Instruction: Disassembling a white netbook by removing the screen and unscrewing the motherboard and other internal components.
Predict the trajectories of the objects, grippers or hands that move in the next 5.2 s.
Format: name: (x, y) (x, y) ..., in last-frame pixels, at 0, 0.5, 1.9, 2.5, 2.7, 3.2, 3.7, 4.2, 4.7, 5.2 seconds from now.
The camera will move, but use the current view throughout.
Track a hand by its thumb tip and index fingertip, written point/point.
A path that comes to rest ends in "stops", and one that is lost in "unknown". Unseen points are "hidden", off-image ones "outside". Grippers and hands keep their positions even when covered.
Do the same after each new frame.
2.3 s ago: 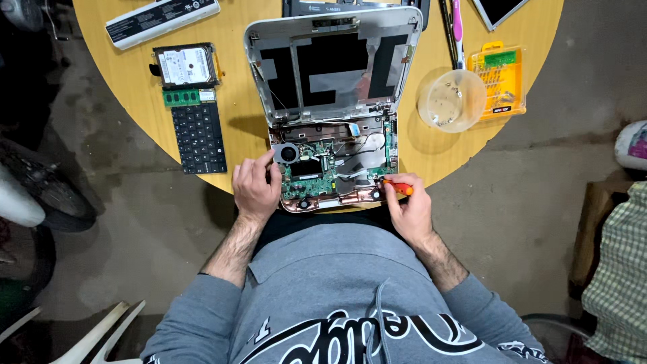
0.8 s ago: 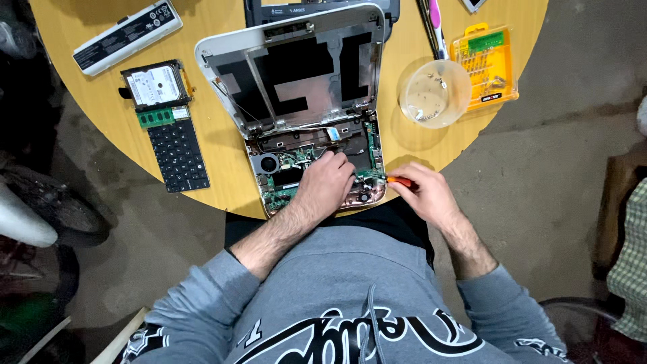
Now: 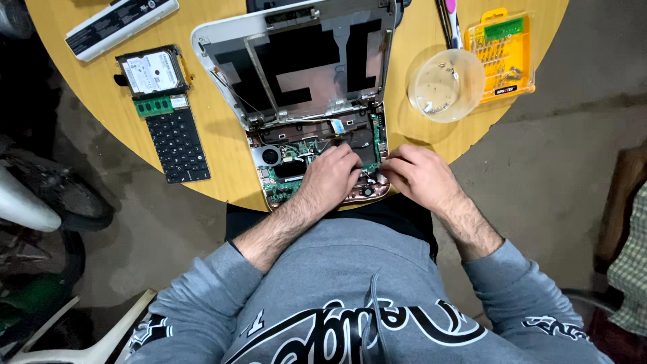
orange-red handled screwdriver: hidden hidden (396, 133) (361, 132) (361, 130) (361, 130) (403, 141) (410, 164) stops
right hand: (386, 170)/(386, 167) (387, 172)/(385, 168) (380, 150)/(386, 124) (352, 150)/(357, 127) (354, 149)/(358, 130) (353, 150)/(359, 131) (376, 152)/(388, 136) (395, 162)/(410, 155) stops

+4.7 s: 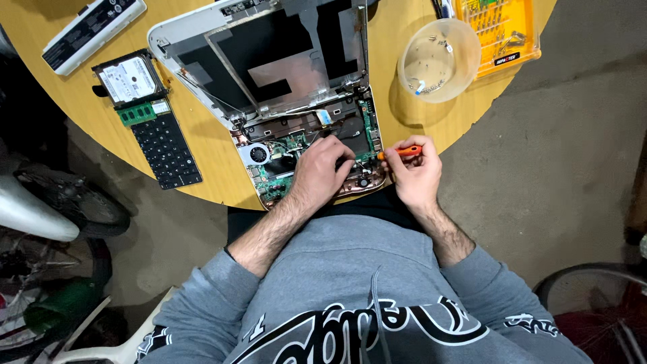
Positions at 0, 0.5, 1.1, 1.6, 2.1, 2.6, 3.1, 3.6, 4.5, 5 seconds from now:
orange-red handled screwdriver: (403, 153) (405, 153) (405, 152) (406, 150) (406, 153) (395, 158) (382, 158) stops
right hand: (389, 149)/(404, 144) (390, 148)/(405, 145) (391, 148)/(405, 144) (391, 147)/(404, 142) (390, 150)/(406, 144) (382, 161)/(389, 151) (382, 163)/(392, 159) stops

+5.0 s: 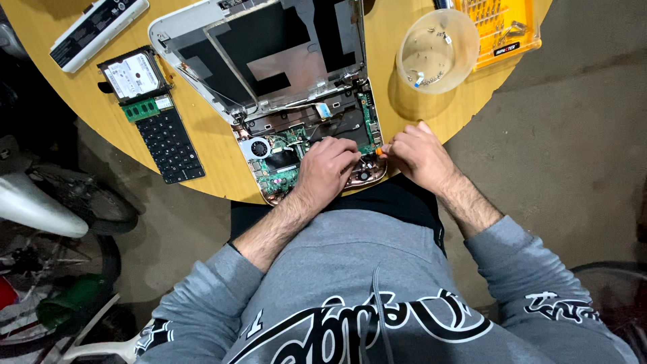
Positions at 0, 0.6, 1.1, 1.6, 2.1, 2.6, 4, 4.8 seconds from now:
orange-red handled screwdriver: (383, 152) (385, 157) (405, 156) hidden hidden hidden hidden hidden
left hand: (357, 158)/(358, 160) (356, 160)/(358, 151) (353, 173)/(352, 167) (358, 168)/(347, 170) (359, 169)/(349, 158) (358, 170)/(352, 160) (349, 161)/(354, 154) (351, 159)/(353, 155)
right hand: (385, 152)/(396, 155) (385, 158)/(389, 154) (400, 159)/(399, 152) (382, 161)/(380, 154) (379, 160)/(379, 156) (376, 160)/(376, 155) stops

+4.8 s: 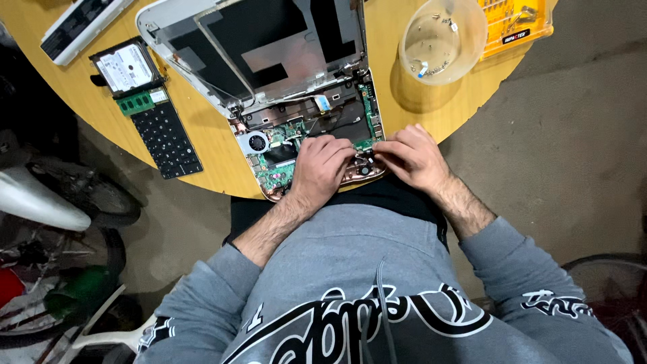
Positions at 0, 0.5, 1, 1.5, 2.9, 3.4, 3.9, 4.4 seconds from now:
orange-red handled screwdriver: hidden hidden hidden hidden (398, 156) (393, 161) (387, 167) (422, 162)
left hand: (351, 153)/(354, 149) (357, 165)/(353, 152) (357, 160)/(351, 156) (355, 151)/(355, 149) (357, 153)/(354, 153) (360, 155)/(358, 150) (362, 158)/(359, 153) (343, 157)/(350, 150)
right hand: (377, 154)/(375, 146) (380, 156)/(381, 148) (379, 154)/(381, 151) (379, 163)/(377, 159) (372, 155)/(394, 152) (371, 156)/(388, 156) (370, 159)/(382, 160) (397, 158)/(421, 155)

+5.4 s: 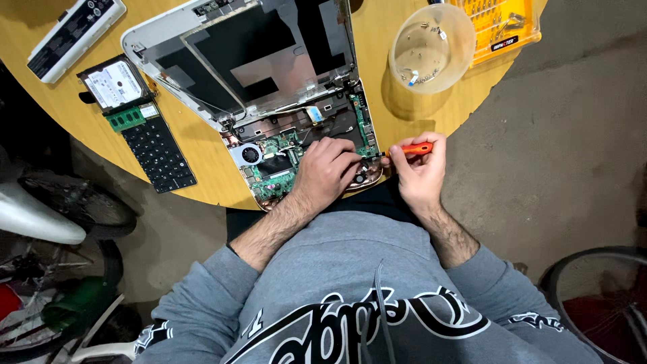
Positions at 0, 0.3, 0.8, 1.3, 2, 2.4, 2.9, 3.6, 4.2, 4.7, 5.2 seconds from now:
orange-red handled screwdriver: (411, 150) (411, 149) (412, 147) (410, 147) (411, 149) (411, 149) (406, 146) (373, 167) (373, 166) (373, 170) (371, 173)
left hand: (359, 159)/(357, 158) (359, 160)/(356, 158) (360, 159)/(356, 155) (359, 159)/(357, 155) (360, 159)/(357, 156) (359, 159)/(356, 156) (360, 157)/(357, 155) (354, 159)/(356, 144) stops
right hand: (395, 146)/(415, 141) (394, 146)/(413, 142) (399, 143)/(416, 139) (394, 143)/(412, 140) (394, 144)/(413, 142) (396, 143)/(414, 142) (390, 145)/(405, 140) (371, 173)/(376, 167) (370, 171)/(373, 163) (372, 170)/(364, 162) (366, 169)/(363, 159)

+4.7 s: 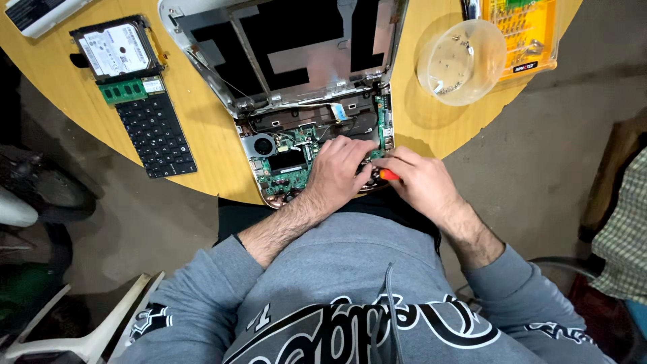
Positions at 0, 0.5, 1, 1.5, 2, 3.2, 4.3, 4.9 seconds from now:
orange-red handled screwdriver: (387, 175) (384, 177) (384, 181) (394, 191) (333, 199) (315, 200) (317, 201) (325, 224)
small metal bracket: hidden hidden hidden hidden (313, 199) hidden hidden (292, 205)
left hand: (369, 164)/(375, 145) (368, 163)/(373, 145) (369, 162)/(374, 145) (349, 167)/(356, 151) (297, 192)/(291, 192) (299, 195)/(298, 190) (298, 195)/(298, 193) (310, 208)/(310, 204)
right hand: (386, 175)/(380, 166) (379, 173)/(376, 162) (377, 175)/(373, 167) (386, 184)/(385, 181) (335, 197)/(338, 193) (311, 192)/(322, 193) (309, 198)/(313, 191) (313, 229)/(313, 205)

